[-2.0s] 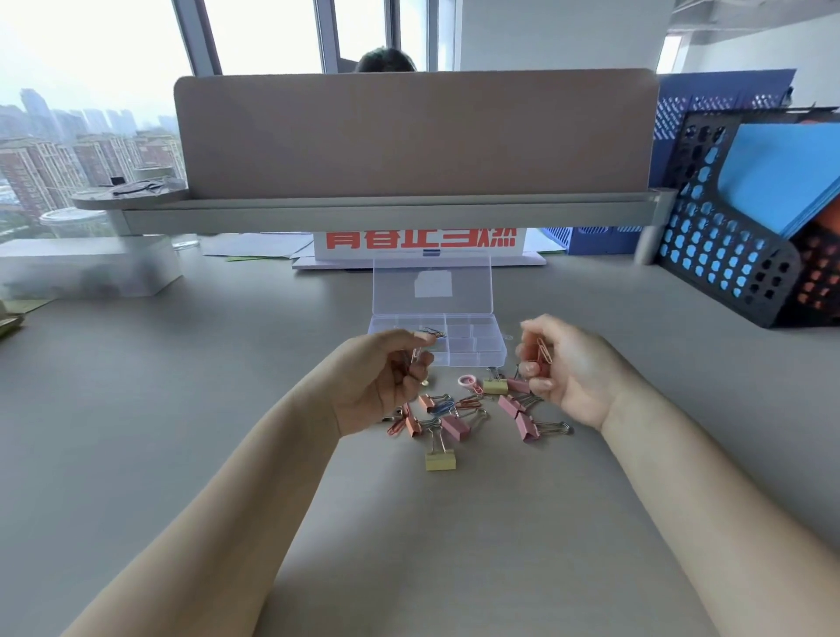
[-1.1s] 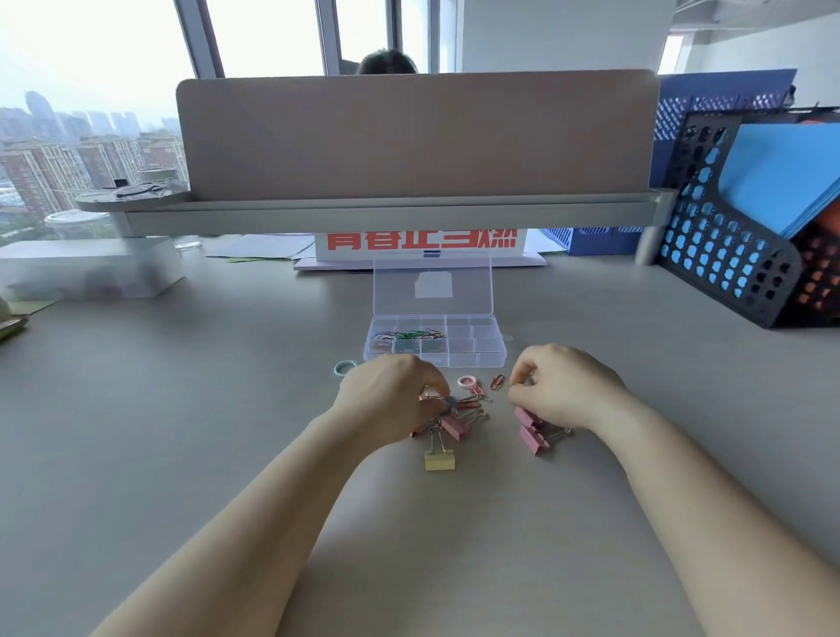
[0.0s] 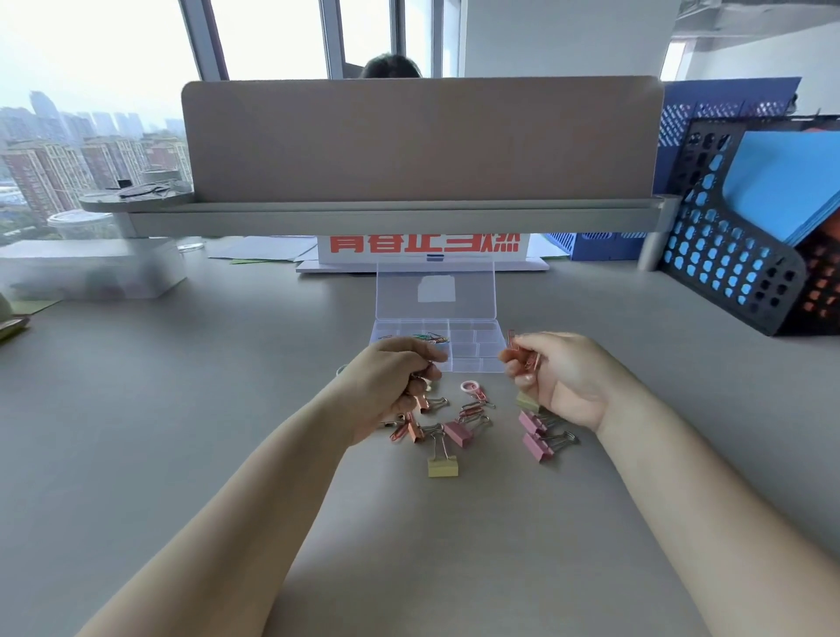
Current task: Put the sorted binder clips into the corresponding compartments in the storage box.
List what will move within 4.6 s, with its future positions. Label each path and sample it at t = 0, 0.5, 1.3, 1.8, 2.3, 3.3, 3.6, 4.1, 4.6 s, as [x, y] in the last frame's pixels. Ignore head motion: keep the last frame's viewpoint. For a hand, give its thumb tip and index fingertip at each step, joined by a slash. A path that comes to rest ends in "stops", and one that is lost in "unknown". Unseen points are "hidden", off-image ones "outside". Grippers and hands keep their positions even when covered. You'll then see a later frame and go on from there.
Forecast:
bunch of colored paper clips: hidden hidden hidden hidden hidden [409, 353] [381, 350] hidden hidden
bunch of red and orange paper clips: [533, 361] [540, 355] [513, 355] [497, 355] [501, 356] [511, 359] hidden hidden hidden
left hand: [420, 365]/[445, 360] [474, 435]/[452, 413] [424, 361]/[420, 347] [449, 367]/[449, 362] [484, 390]/[488, 391] [421, 338]/[426, 338] [393, 336]/[414, 327] [407, 416]/[392, 414] [402, 419]/[403, 415]
right hand: [511, 343]/[511, 345] [528, 338]/[520, 333] [458, 399]/[467, 387] [489, 353]/[496, 359] [521, 341]/[518, 351] [501, 346]/[510, 352] [496, 360]/[478, 353] [404, 412]/[409, 414] [406, 405]/[418, 418]

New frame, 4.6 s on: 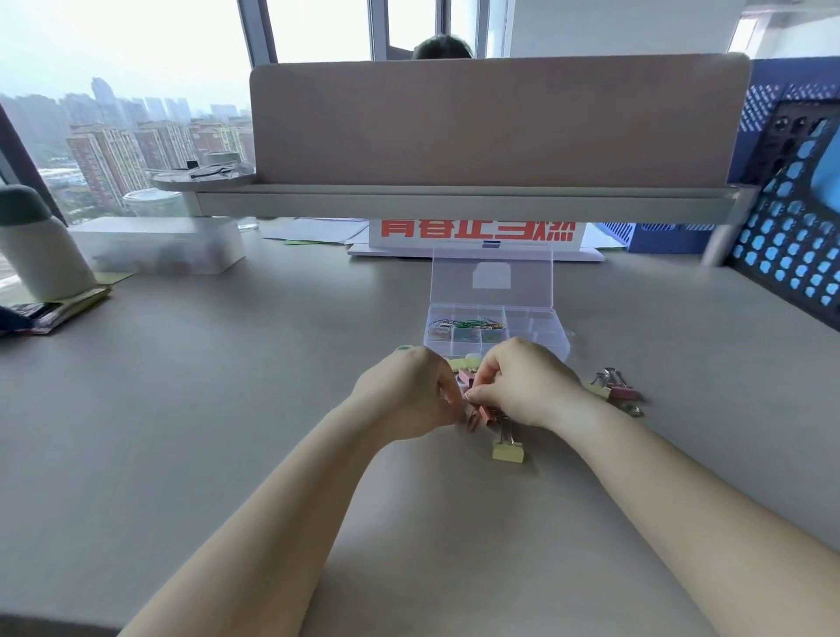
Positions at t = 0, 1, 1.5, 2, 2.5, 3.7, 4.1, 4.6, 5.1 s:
bunch of colored paper clips: hidden [433, 327] [439, 291] [444, 313] [453, 326] stops
bunch of red and orange paper clips: hidden [533, 317] [510, 277] [497, 296] [483, 322] stops
left hand: [463, 401]/[463, 398] [444, 317]/[436, 313] [447, 281]/[459, 276] [436, 250]/[460, 272] [421, 237]/[456, 268] [431, 312]/[449, 307] [425, 322]/[446, 332] [436, 346]/[443, 337] [448, 309]/[443, 309]
right hand: [466, 389]/[478, 402] [524, 313]/[536, 308] [508, 257]/[501, 260] [509, 244]/[488, 263] [517, 234]/[480, 261] [487, 313]/[470, 318] [485, 308]/[467, 318] [492, 310]/[474, 318] [493, 310]/[478, 316]

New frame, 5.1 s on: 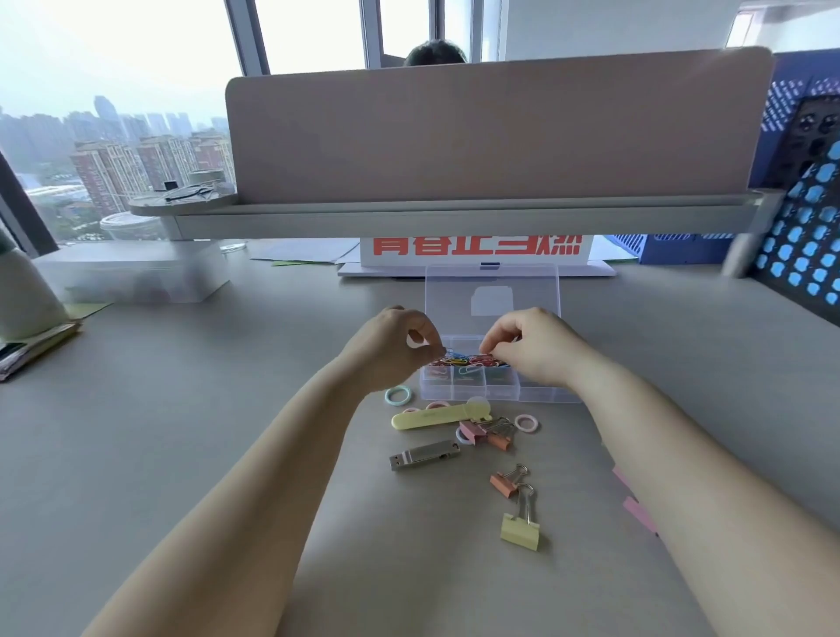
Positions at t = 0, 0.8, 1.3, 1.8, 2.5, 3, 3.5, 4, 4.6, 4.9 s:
yellow utility knife: [440, 415] [440, 415] [440, 415] [440, 415] [442, 417] [457, 427] [470, 428] [480, 426] [489, 423] [489, 423]
pale pink tape roll: [526, 423] [526, 423] [526, 423] [523, 419] hidden hidden hidden [525, 433] [546, 440] [544, 442]
white tape roll: [409, 411] [409, 411] [409, 411] hidden hidden [413, 433] [411, 423] [420, 431] [433, 415] [433, 414]
left hand: [444, 345]/[439, 344] [437, 348]/[450, 337] [439, 353]/[452, 342] [403, 393]/[405, 390] [405, 406]/[412, 405] [411, 431]/[421, 424] [411, 420]/[417, 407] [420, 424]/[418, 412] [447, 404]/[435, 408] [438, 400]/[445, 397]
right hand: [496, 344]/[478, 351] [514, 340]/[485, 356] [512, 344]/[484, 354] [514, 405]/[509, 400] [494, 399]/[480, 400] [500, 411]/[479, 424] [508, 420]/[476, 422] [522, 424]/[498, 420] [545, 426]/[523, 425] [536, 439]/[533, 424]

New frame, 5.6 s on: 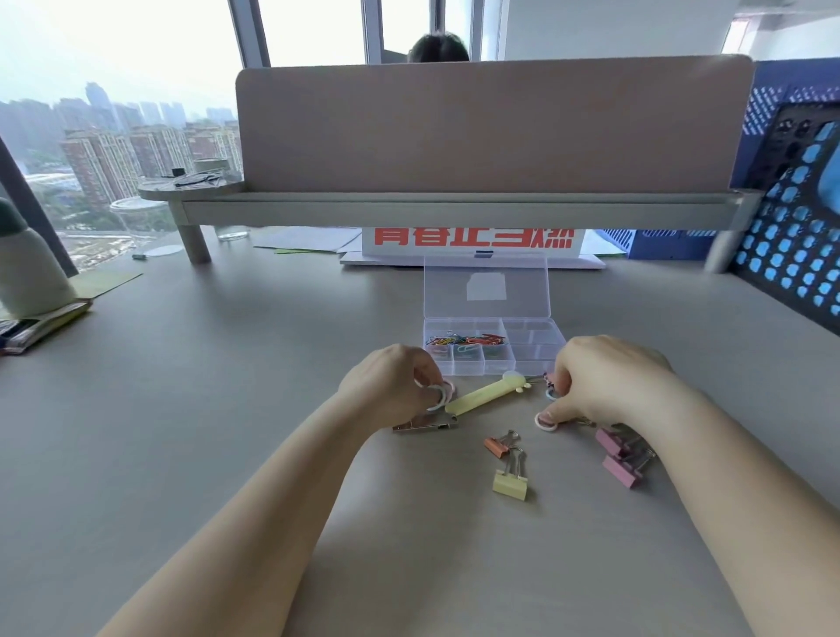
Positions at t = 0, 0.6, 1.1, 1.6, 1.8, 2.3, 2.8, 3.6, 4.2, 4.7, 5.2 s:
pale pink tape roll: [546, 422] [541, 419] [549, 416] [528, 414] [526, 416] [520, 415] [514, 415] [492, 366] [479, 378] [483, 365] [477, 340]
lavender tape roll: [553, 391] [546, 399] [542, 405] [516, 405] [509, 397] [509, 407] hidden hidden hidden [478, 366] [473, 342]
white tape roll: [436, 397] [441, 396] [438, 399] [436, 402] [437, 402] [436, 405] [436, 405] [451, 368] [438, 385] [454, 391] [458, 399]
pink tape roll: [446, 387] [446, 387] [446, 387] [446, 387] [446, 387] [446, 387] [446, 387] [446, 387] [446, 387] [471, 383] [465, 389]
left hand: [450, 384]/[439, 383] [448, 386]/[438, 386] [438, 388]/[445, 389] [427, 389]/[439, 391] [427, 391]/[425, 397] [429, 396]/[413, 406] [426, 393]/[424, 405] [442, 367]/[456, 366] [441, 366]/[455, 352] [467, 378]/[456, 373] [467, 388]/[451, 382]
right hand: [536, 419]/[576, 396] [545, 415]/[554, 416] [544, 418]/[548, 408] [521, 410]/[520, 400] [521, 409]/[526, 405] [529, 425]/[539, 427] [513, 412]/[528, 412] [482, 358]/[484, 369] [478, 368]/[470, 371] [483, 356]/[477, 361] [481, 332]/[474, 337]

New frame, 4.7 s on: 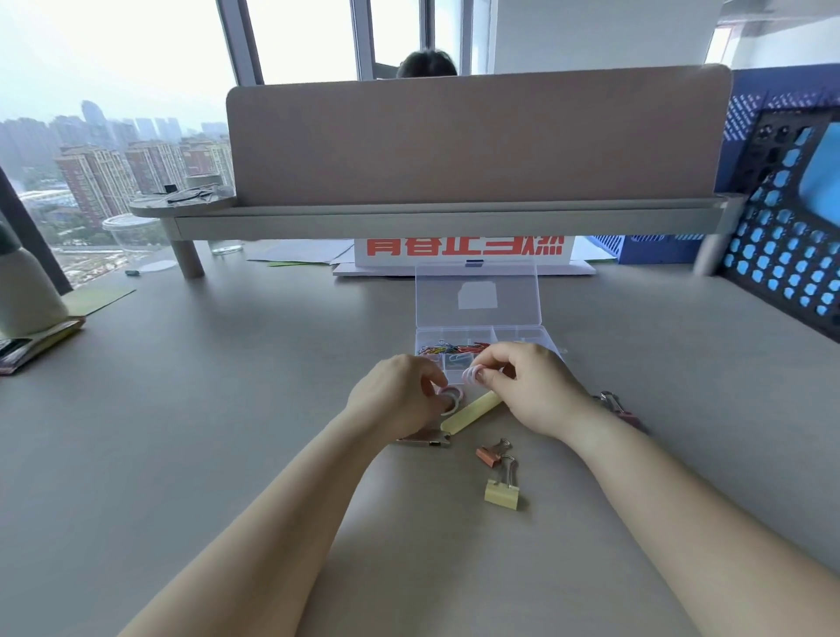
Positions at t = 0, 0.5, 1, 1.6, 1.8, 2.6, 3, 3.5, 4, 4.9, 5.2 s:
yellow utility knife: [472, 411] [472, 411] [472, 411] [472, 411] [472, 411] [472, 411] [472, 411] [472, 411] [494, 405] [412, 331] [440, 312]
silver USB drive: [421, 439] [421, 439] [421, 439] [421, 439] [421, 439] [421, 439] [421, 439] [421, 439] [445, 408] [482, 361] [526, 325]
pale pink tape roll: [474, 374] [467, 350] [455, 364] [460, 373] stops
lavender tape roll: [469, 376] [463, 351] hidden hidden hidden hidden hidden hidden hidden hidden hidden
white tape roll: [446, 401] [450, 409] [446, 412] [432, 415] [425, 390] [431, 376] stops
pink tape roll: [454, 395] [455, 403] [451, 410] [438, 412] hidden hidden hidden hidden hidden hidden hidden
left hand: [458, 388]/[448, 383] [459, 397]/[443, 392] [441, 403]/[425, 413] [426, 404]/[415, 410] [419, 381]/[411, 383] [417, 352]/[421, 348] [429, 349]/[431, 353] [432, 401]/[429, 396] [471, 421]/[456, 418] [371, 336]/[386, 335] [402, 308]/[412, 310]
right hand: [473, 366]/[468, 371] [471, 341]/[465, 346] [467, 350]/[452, 353] [464, 339]/[454, 346] [479, 352]/[453, 362] [488, 349]/[454, 356] [488, 347]/[455, 363] [505, 368]/[486, 372] [579, 377]/[567, 378] [501, 359]/[497, 357] [546, 324]/[545, 323]

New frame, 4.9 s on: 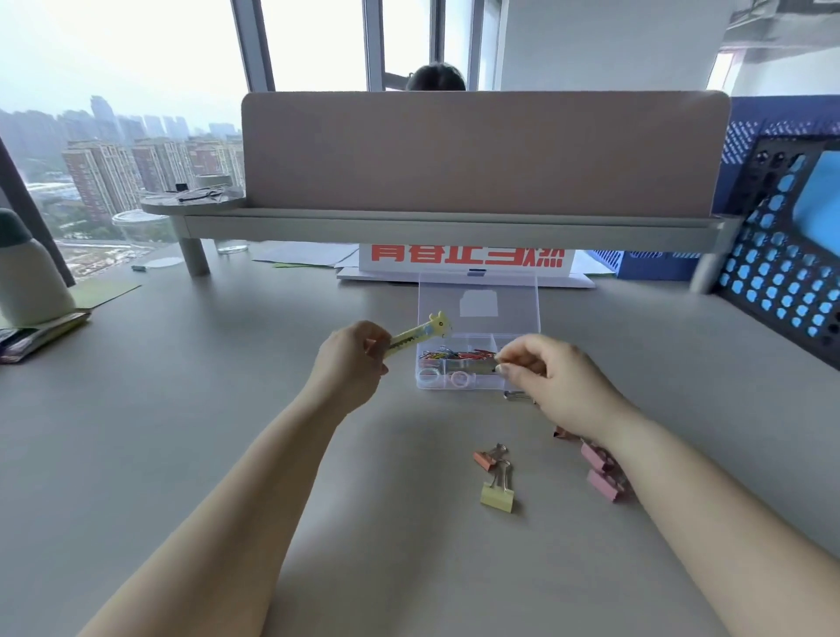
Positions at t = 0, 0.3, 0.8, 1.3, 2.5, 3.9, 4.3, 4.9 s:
yellow utility knife: [415, 335] [442, 318] [459, 345] stops
silver USB drive: [482, 366] [525, 335] [517, 343] [515, 347] hidden hidden hidden hidden
small pink binder clip: [540, 397] [540, 397] [540, 397] [540, 397] [549, 409] [578, 355] [565, 361] hidden
left hand: [374, 338]/[388, 338] [405, 313]/[415, 315] [428, 324]/[432, 322] [422, 329]/[434, 330] [503, 411]/[484, 401] [505, 364]/[513, 369] [523, 373]/[520, 368] [596, 415]/[562, 399]
right hand: [500, 366]/[497, 364] [545, 334]/[544, 333] [543, 333]/[530, 334] [543, 346]/[529, 345] [551, 414]/[550, 405] [578, 351]/[578, 349] [564, 359]/[563, 356] [603, 398]/[620, 398]

